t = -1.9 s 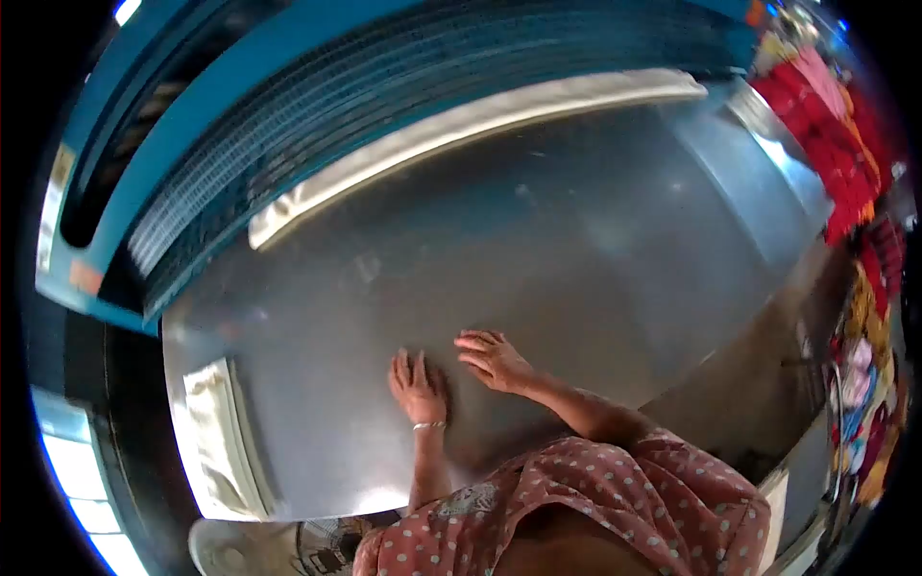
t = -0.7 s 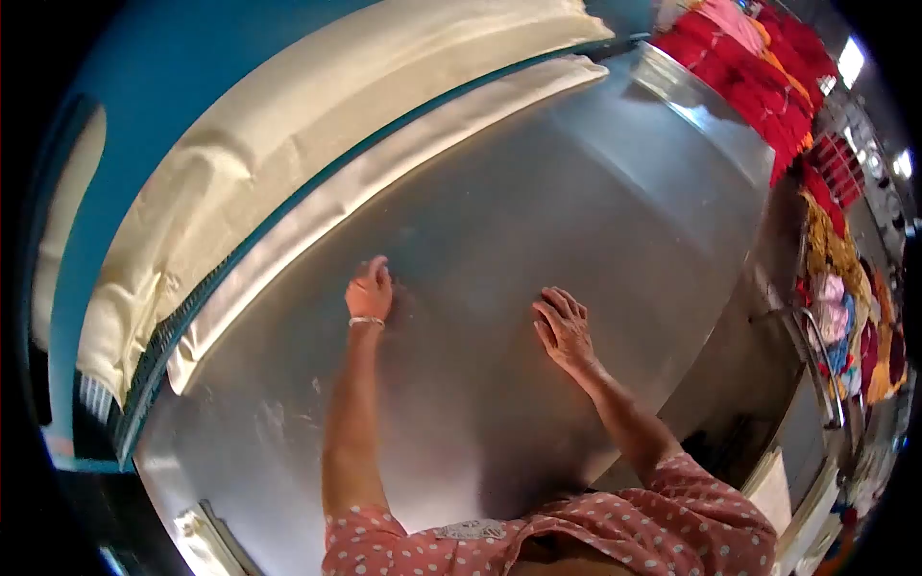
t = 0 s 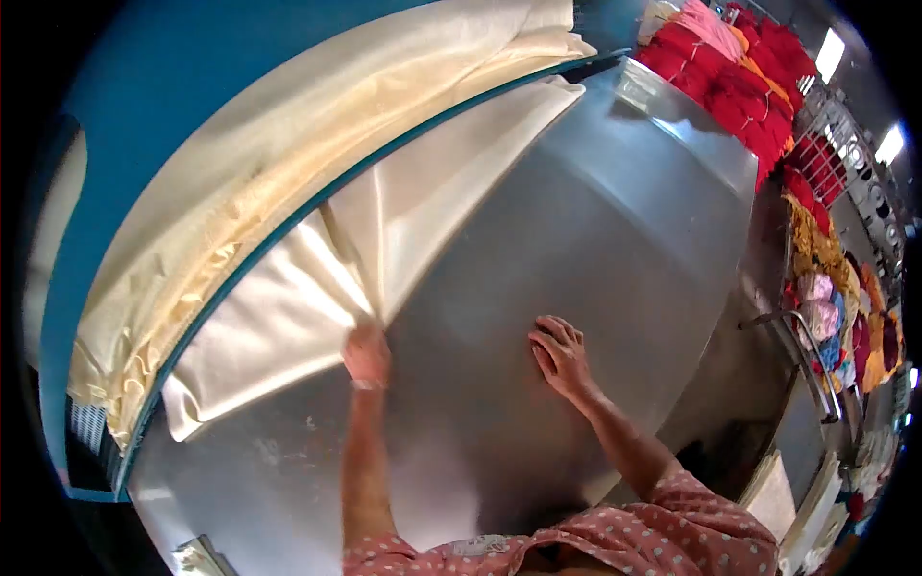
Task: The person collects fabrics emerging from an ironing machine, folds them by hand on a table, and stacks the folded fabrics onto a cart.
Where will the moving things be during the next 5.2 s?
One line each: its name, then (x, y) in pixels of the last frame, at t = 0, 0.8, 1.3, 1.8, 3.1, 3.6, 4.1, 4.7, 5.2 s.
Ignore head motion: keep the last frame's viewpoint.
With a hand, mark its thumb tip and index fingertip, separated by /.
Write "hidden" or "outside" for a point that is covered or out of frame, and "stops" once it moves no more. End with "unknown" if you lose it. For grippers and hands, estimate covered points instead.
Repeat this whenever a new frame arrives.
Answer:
plain ivory satin cloth: (360, 252) (437, 396) (440, 366) (421, 383) (395, 431) (615, 529) (723, 575) (724, 561) (726, 573)
left hand: (376, 334)/(375, 327) outside (356, 490)/(369, 459) (286, 511)/(281, 506) (415, 563)/(408, 547) outside outside/(705, 573) (717, 552)/(715, 548) (708, 568)/(705, 561)
right hand: (539, 348)/(536, 336) (705, 320)/(695, 307) (480, 511)/(463, 497) (638, 435)/(644, 423) (467, 498)/(465, 490) outside/(674, 574) outside outside outside

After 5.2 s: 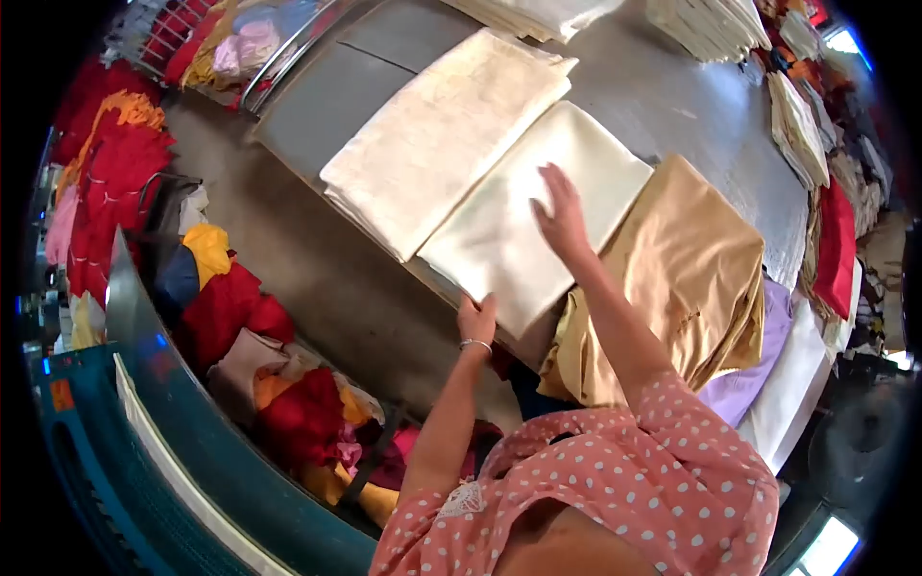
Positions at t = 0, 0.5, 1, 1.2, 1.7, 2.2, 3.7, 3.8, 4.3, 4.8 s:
plain ivory satin cloth: (530, 219) (544, 188) (501, 202) stops
cream circle-patterned cloth: (180, 482) (180, 482) (180, 482) (180, 482) (180, 482) outside outside outside outside outside
beige patterned folded cloth stack: (447, 137) (427, 124) (412, 129) stops
left hand: (493, 295)/(482, 293) (486, 272)/(479, 279) (477, 283)/(471, 282) (370, 380)/(358, 368) outside outside outside outside outside (330, 564)/(313, 563)
right hand: (536, 202)/(544, 171) (452, 174)/(436, 147) (477, 230)/(468, 202) (433, 239)/(430, 218) (299, 534)/(287, 534) (287, 536)/(284, 537) outside outside (276, 522)/(267, 522) (238, 493)/(242, 489)

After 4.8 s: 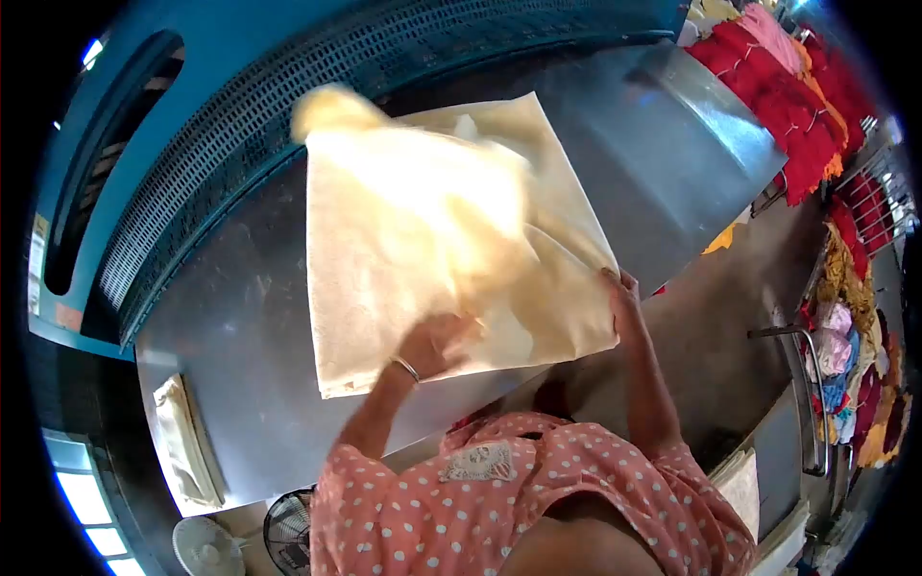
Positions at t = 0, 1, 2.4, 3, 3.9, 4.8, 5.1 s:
cream circle-patterned cloth: (454, 245) (352, 289) (811, 460) (785, 414) stops
cream floral damask cloth: (291, 86) (291, 86) (291, 86) (291, 86) (377, 121) (516, 184) (518, 189)
left hand: (459, 350)/(466, 319) (323, 428)/(323, 426) (782, 420)/(782, 409) (634, 388)/(632, 376) (416, 185)/(416, 182) (485, 336)/(481, 321) (644, 256)/(634, 225)
right hand: (606, 272)/(599, 271) (434, 225)/(434, 232) (789, 513)/(786, 514) (684, 344)/(684, 332) (546, 232)/(544, 218) (735, 176)/(734, 174) (692, 137)/(692, 133)

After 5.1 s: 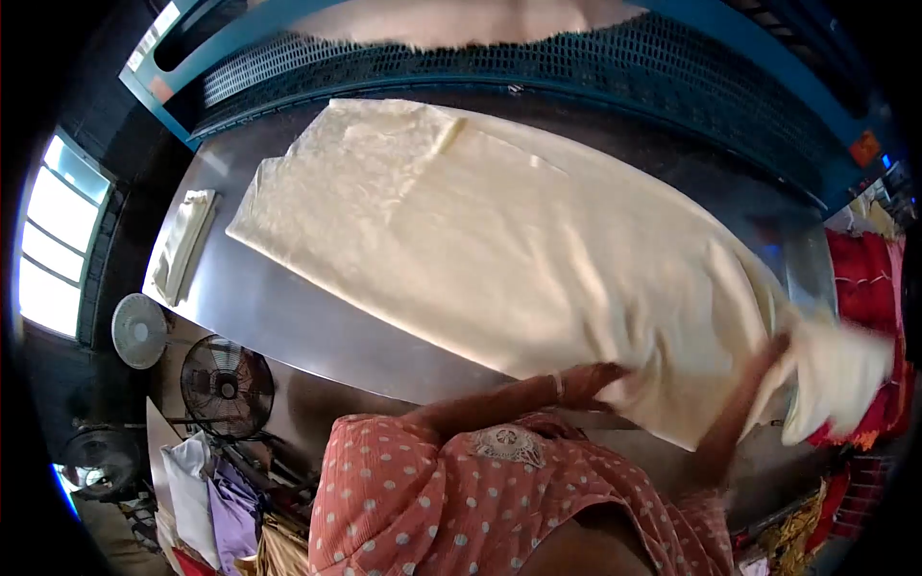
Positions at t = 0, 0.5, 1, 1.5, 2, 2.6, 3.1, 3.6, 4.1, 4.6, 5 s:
cream floral damask cloth: (526, 252) (442, 240) (518, 273) (576, 326) (466, 288) (558, 474) outside outside stops
purple folded fabric stack: hidden hidden hidden hidden hidden outside outside outside outside (206, 546) (213, 563)
left hand: (609, 395)/(628, 361) (284, 237)/(276, 239) (421, 259)/(428, 241) (527, 434)/(533, 398) (351, 342)/(355, 339) (474, 412)/(488, 392) outside (462, 553)/(468, 562) (381, 529)/(385, 529) (281, 520)/(290, 520) (319, 540)/(325, 536)
right hand: (758, 322)/(762, 319) (584, 356)/(589, 342) (642, 383)/(648, 380) (625, 389)/(628, 373) (534, 313)/(529, 318) (566, 543)/(569, 531) outside outside (255, 507)/(266, 498) (233, 509)/(244, 505) (233, 534)/(235, 530)

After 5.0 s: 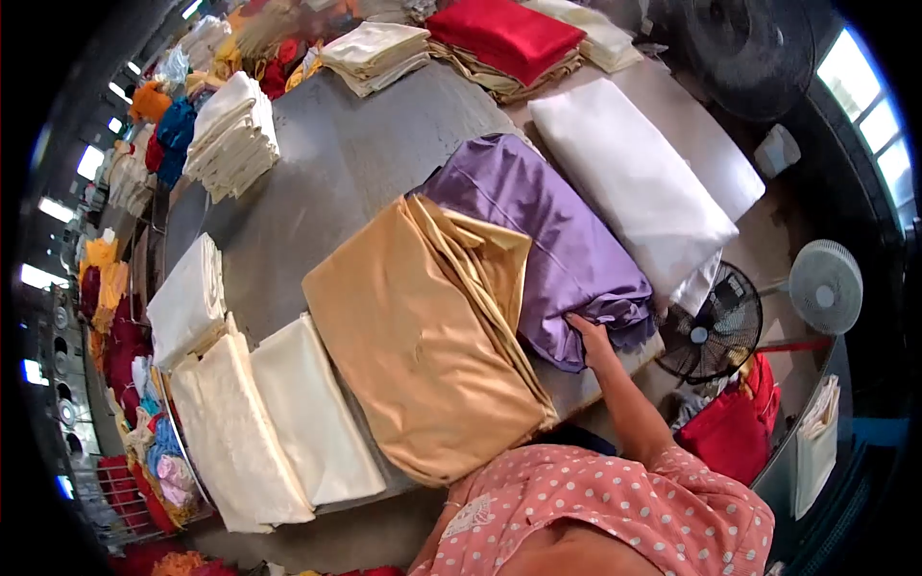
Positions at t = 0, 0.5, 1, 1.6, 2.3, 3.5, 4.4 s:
purple folded fabric stack: (555, 238) (456, 138) (415, 115) (439, 120) (439, 120) hidden hidden
gold satin fabric stack: (425, 331) (425, 331) (425, 331) (420, 339) (557, 257) hidden hidden
left hand: (474, 463)/(475, 459) (432, 429)/(433, 428) (490, 473)/(489, 472) (376, 422)/(373, 416) (548, 302)/(544, 303) outside outside
right hand: (570, 315)/(573, 301) (516, 172)/(523, 160) (499, 120)/(503, 119) (455, 322)/(464, 326) (608, 230)/(600, 237) outside outside

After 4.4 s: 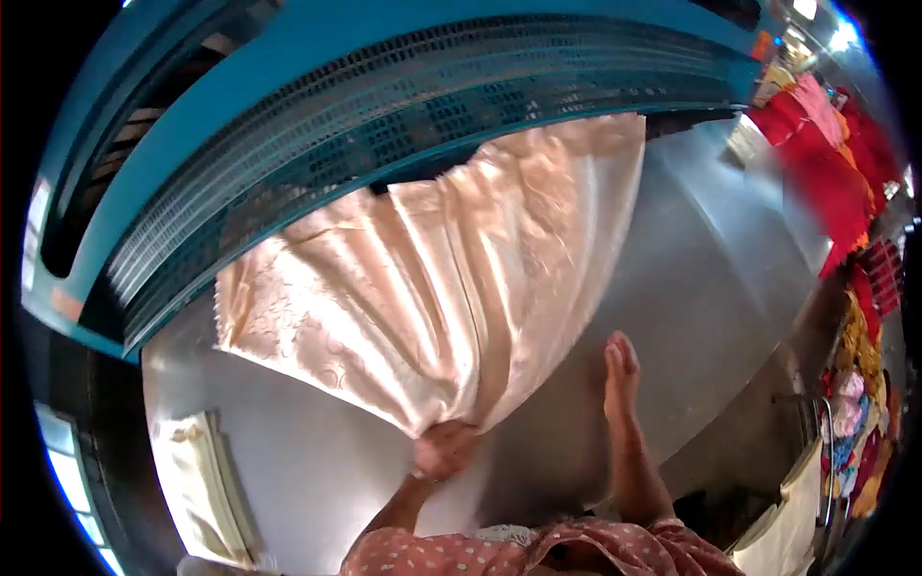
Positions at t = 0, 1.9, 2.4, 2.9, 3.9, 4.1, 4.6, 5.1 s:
pale pink patterned satin cloth: (447, 274) (613, 350) (667, 364) (587, 386) (803, 243) (810, 233) stops
peach satin cloth: hidden (471, 149) (471, 149) (471, 149) (471, 149) (471, 149) (509, 187) (596, 264)
left hand: (450, 429)/(456, 421) (587, 398)/(588, 376) (671, 436)/(656, 417) (547, 498)/(526, 490) (790, 259)/(789, 244) (705, 184)/(704, 174) (648, 177)/(645, 176) (720, 301)/(717, 286)
right hand: (607, 353)/(610, 340) (720, 379)/(720, 368) (718, 365)/(702, 351) (617, 341)/(617, 356) (792, 259)/(794, 248) (801, 244)/(802, 236) (734, 212)/(719, 212) (817, 253)/(813, 244)

